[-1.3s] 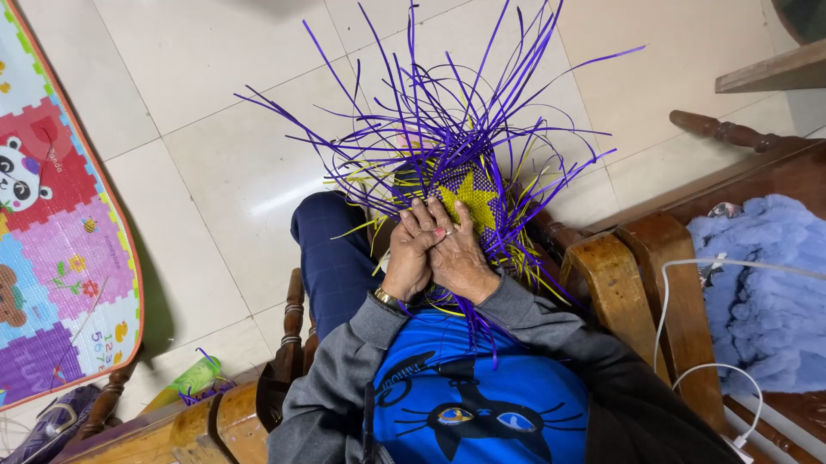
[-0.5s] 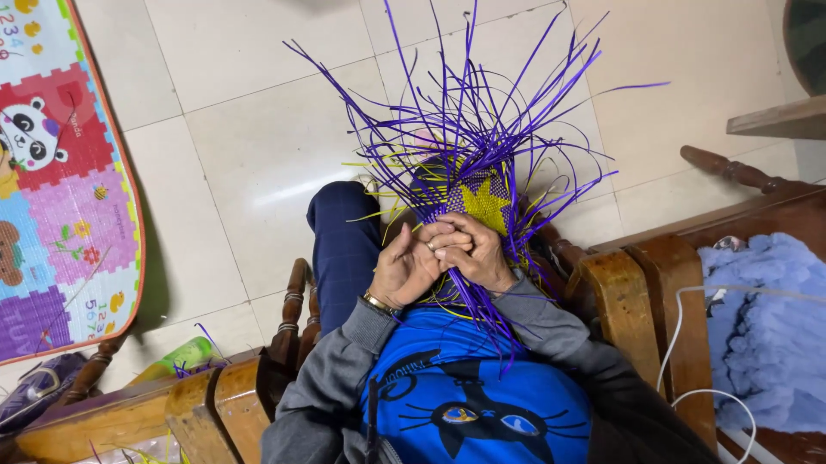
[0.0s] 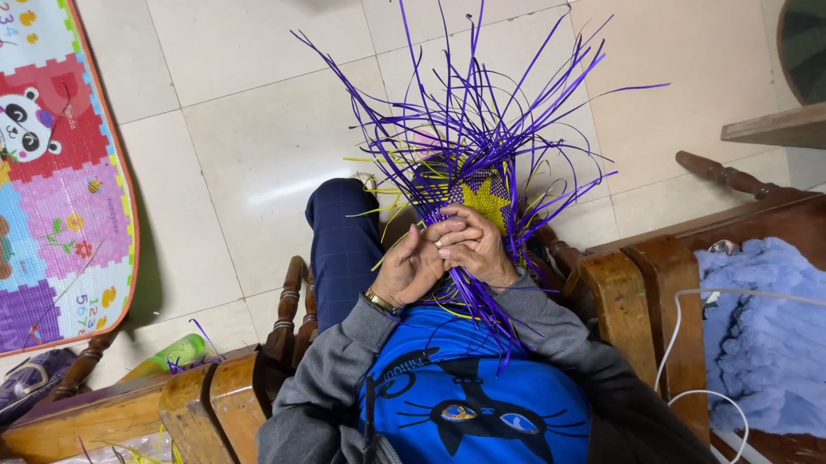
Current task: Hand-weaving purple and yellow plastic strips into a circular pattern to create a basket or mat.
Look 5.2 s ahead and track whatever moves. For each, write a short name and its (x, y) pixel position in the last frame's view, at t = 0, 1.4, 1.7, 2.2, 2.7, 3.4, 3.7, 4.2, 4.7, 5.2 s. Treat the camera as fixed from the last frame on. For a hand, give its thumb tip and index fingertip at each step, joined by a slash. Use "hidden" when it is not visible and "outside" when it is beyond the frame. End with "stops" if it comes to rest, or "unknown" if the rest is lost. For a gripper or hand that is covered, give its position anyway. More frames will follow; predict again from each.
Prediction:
purple and yellow woven basket with star pattern: (479, 201) (479, 199) (479, 200) (479, 199) (479, 198) (479, 198) (480, 199) (473, 211) (461, 213) (444, 218)
left hand: (413, 221)/(464, 217) (406, 215)/(460, 211) (403, 214)/(460, 210) (405, 215)/(460, 212) (404, 216)/(460, 211) (414, 220)/(466, 214) (411, 223)/(464, 220) (226, 309)/(233, 288) (231, 345)/(210, 337) outside
right hand: (442, 248)/(446, 208) (447, 241)/(448, 203) (447, 241)/(449, 204) (440, 247)/(445, 208) (440, 252)/(442, 205) (441, 247)/(445, 203) (442, 254)/(447, 205) (424, 266)/(430, 264) (416, 265)/(412, 268) (406, 270)/(398, 272)

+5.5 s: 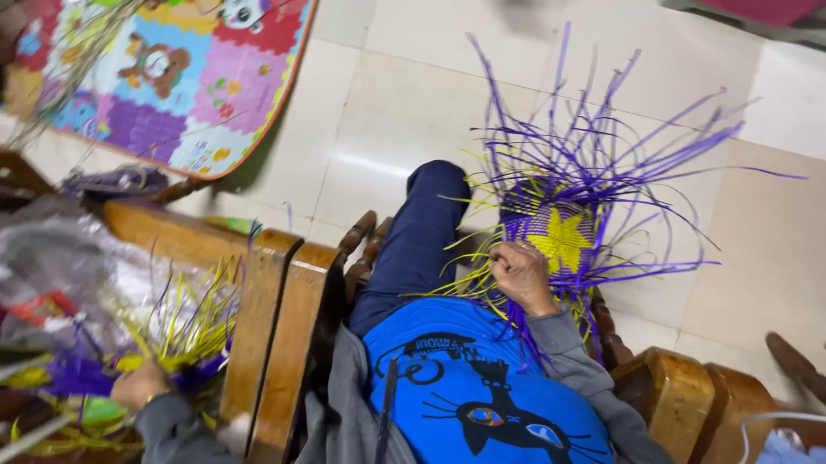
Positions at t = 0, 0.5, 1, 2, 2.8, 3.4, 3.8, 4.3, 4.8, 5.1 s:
purple and yellow woven basket with star pattern: (555, 237) (547, 241) (546, 243) (542, 245) (541, 245) (542, 246) (541, 247) (541, 247) (541, 243) (539, 240)
yellow plastic strip: hidden hidden hidden hidden hidden hidden hidden hidden (88, 447) outside
left hand: (155, 350)/(137, 358) (133, 354)/(128, 357) (127, 374)/(122, 371) (156, 311)/(154, 306) (116, 310)/(115, 305) (77, 390)/(75, 389) (179, 360)/(178, 352) (190, 352)/(190, 350) (44, 421)/(42, 420) outside/(48, 463)
right hand: (496, 260)/(491, 255) (488, 268)/(484, 265) (482, 272)/(481, 269) (476, 272)/(475, 267) (476, 273)/(474, 269) (480, 273)/(475, 266) (481, 274)/(476, 266) (481, 275)/(475, 268) (479, 271)/(474, 263) (477, 268)/(472, 259)

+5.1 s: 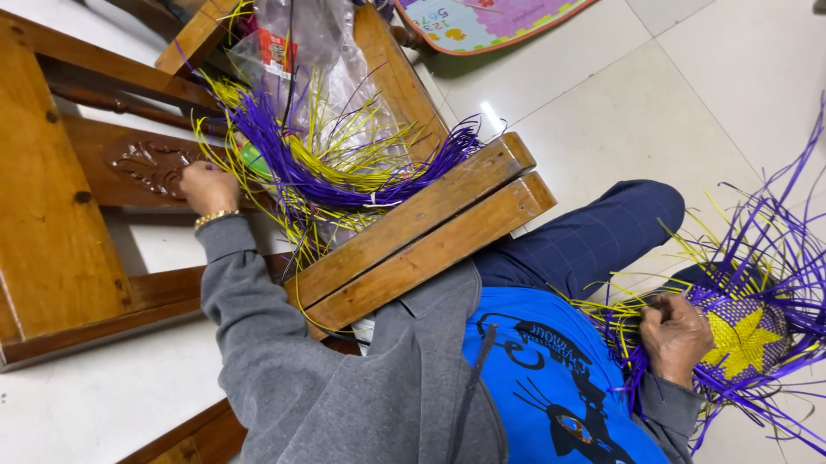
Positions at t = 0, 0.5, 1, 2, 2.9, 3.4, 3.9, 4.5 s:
purple and yellow woven basket with star pattern: (733, 335) (736, 338) (732, 337) (735, 349) (757, 362) (757, 362) (765, 367) (755, 363)
yellow plastic strip: (245, 213) (270, 217) (176, 158) (652, 284) (746, 343) (777, 361) (778, 365) (730, 345)
left hand: (216, 181)/(225, 172) (274, 199)/(257, 203) (167, 165)/(167, 169) (667, 286)/(668, 292) (670, 306)/(672, 313) (714, 298)/(715, 301) (749, 333)/(734, 329) (701, 320)/(689, 321)
right hand: (654, 310)/(656, 300) (655, 313)/(656, 302) (654, 314)/(656, 302) (668, 330)/(683, 323) (807, 369)/(796, 365) outside (789, 368)/(782, 366) outside

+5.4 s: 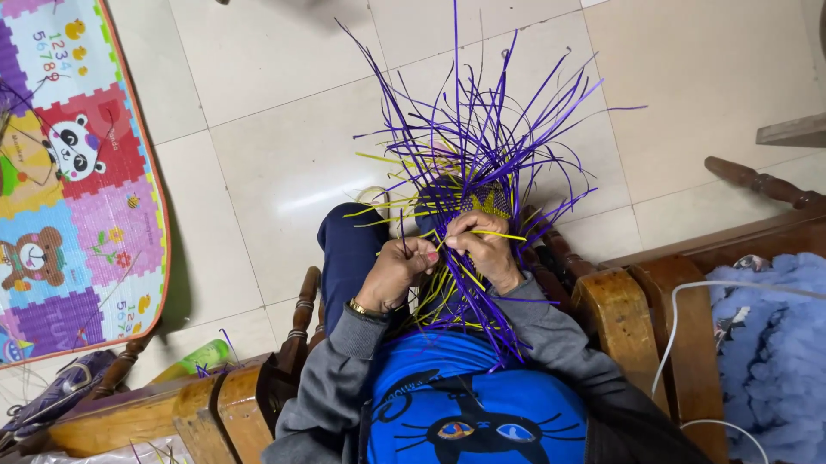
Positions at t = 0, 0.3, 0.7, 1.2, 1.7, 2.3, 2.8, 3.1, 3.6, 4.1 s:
purple and yellow woven basket with star pattern: (475, 222) (477, 223) (481, 240) (473, 236) stops
yellow plastic strip: (441, 241) (431, 244) (423, 252) (404, 288) (403, 311) (412, 283) (409, 319) (401, 330) (393, 335) (406, 325)
left hand: (440, 253)/(438, 255) (429, 251)/(431, 251) (425, 251)/(428, 253) (414, 260)/(422, 258) (419, 244)/(427, 247) (428, 252)/(432, 259) (451, 261)/(461, 265) (445, 269)/(449, 279) (433, 259)/(437, 253) (383, 242)/(394, 244)
right hand: (446, 238)/(454, 233) (442, 237)/(450, 230) (405, 300)/(405, 297) (427, 256)/(423, 251) (435, 246)/(429, 247) (444, 245)/(439, 246) (473, 245)/(467, 247) (462, 251)/(457, 255) (440, 253)/(436, 255) (443, 264)/(437, 270)

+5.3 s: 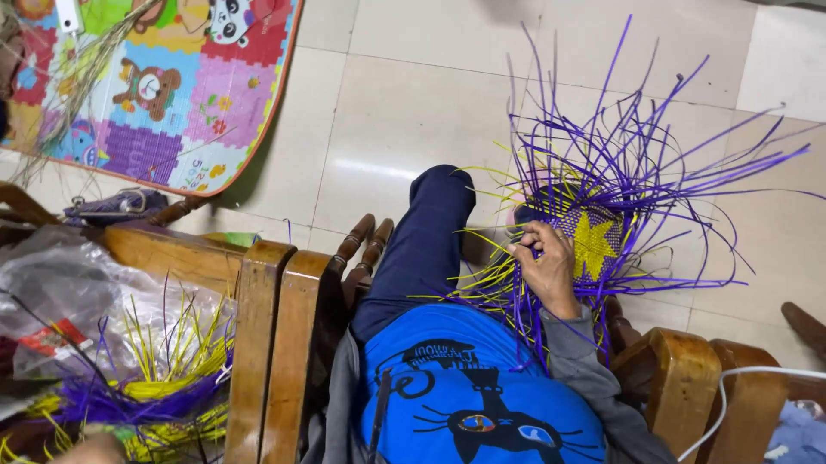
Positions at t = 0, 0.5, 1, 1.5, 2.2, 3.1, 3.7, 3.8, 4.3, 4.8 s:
purple and yellow woven basket with star pattern: (581, 238) (593, 242) (608, 243) (601, 237) (579, 242) (601, 238) (586, 248) stops
purple plastic strip: (90, 374) (426, 235) (531, 204) (563, 239) (527, 229) (584, 232) (566, 225) (564, 224) (567, 217) (568, 213)
left hand: (79, 404)/(74, 391) (435, 228)/(434, 226) (573, 212)/(569, 217) (558, 240)/(552, 226) (475, 221)/(478, 221) (578, 239)/(581, 233) (547, 228)/(539, 224) (547, 228)/(537, 223) (566, 222)/(564, 225) (548, 210)/(540, 216)
right hand: (509, 247)/(525, 232) (508, 262)/(517, 239) (548, 247)/(550, 257) (566, 242)/(566, 239) (604, 238)/(595, 242) (601, 234)/(591, 247) (645, 237)/(633, 237) (633, 230)/(618, 226) (602, 220)/(593, 216) (608, 218)/(603, 213)

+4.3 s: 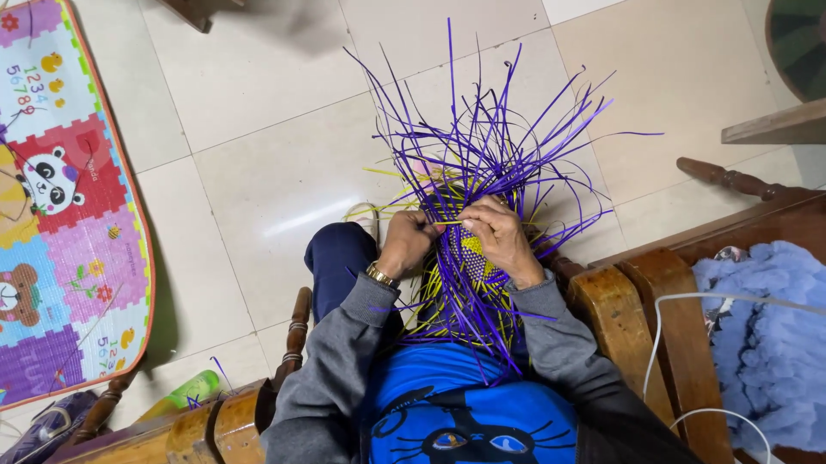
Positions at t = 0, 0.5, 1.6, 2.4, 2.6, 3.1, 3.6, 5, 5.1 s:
purple plastic strip: (441, 226) (439, 223) (450, 232) (540, 195) (592, 192) (490, 242) (479, 248) (446, 228) (444, 225)
left hand: (447, 225)/(447, 229) (424, 227)/(421, 234) (456, 245)/(453, 254) (400, 232)/(401, 236) (330, 207)/(331, 215) (455, 242)/(453, 246) (465, 245)/(463, 247) (445, 225)/(431, 224) (441, 222)/(429, 224)
right hand: (465, 218)/(457, 219) (470, 213)/(464, 211) (445, 239)/(452, 229) (578, 182)/(574, 187) (615, 190)/(615, 192) (507, 232)/(499, 234) (496, 233)/(492, 235) (467, 213)/(464, 214) (469, 212)/(463, 213)

